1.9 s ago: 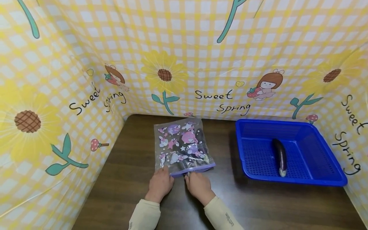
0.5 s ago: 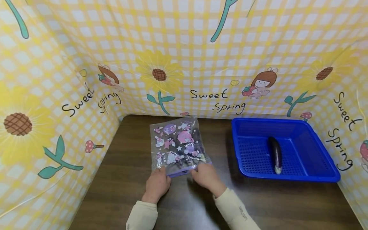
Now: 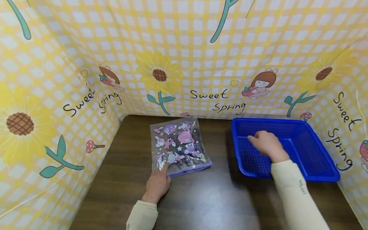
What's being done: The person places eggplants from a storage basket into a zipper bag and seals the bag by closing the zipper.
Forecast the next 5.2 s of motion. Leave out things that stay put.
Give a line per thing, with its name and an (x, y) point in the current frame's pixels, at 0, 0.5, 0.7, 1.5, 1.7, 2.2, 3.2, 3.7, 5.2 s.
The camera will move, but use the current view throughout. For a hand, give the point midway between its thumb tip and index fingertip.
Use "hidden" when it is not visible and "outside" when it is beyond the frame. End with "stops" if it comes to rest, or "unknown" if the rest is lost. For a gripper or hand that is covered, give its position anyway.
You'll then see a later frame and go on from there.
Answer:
dark purple eggplant: (275, 154) (275, 154) (274, 153) (261, 146) (259, 144) (257, 142) (204, 180) (182, 182) (176, 166)
right hand: (244, 141) (276, 153) (273, 153) (257, 152) (255, 150) (249, 140) (200, 183) (177, 182) (178, 177)

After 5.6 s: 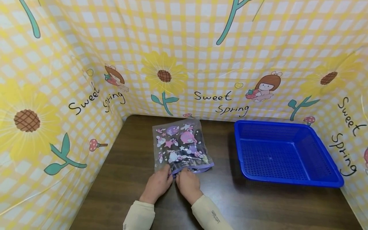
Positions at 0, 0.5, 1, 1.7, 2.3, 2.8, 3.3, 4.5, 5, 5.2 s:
left hand: (165, 173) (166, 173) (165, 176) (151, 179) (158, 182) (160, 182) (160, 182) stops
right hand: (175, 174) (175, 172) (195, 183) (179, 192) (158, 184) (161, 183) (175, 178) (181, 174) (191, 169) (196, 167)

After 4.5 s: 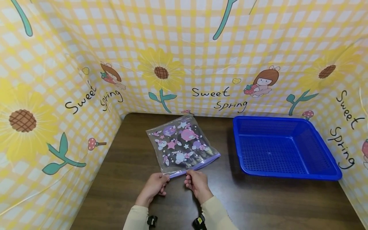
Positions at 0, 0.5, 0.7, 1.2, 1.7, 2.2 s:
clear zipper bag with cartoon print: (181, 146) (181, 146) (181, 146) (182, 145) (188, 150) hidden
left hand: (163, 178) (162, 177) (161, 177) (157, 175) (153, 170) unknown
right hand: (180, 171) (190, 166) (196, 164) (207, 162) (207, 180) unknown

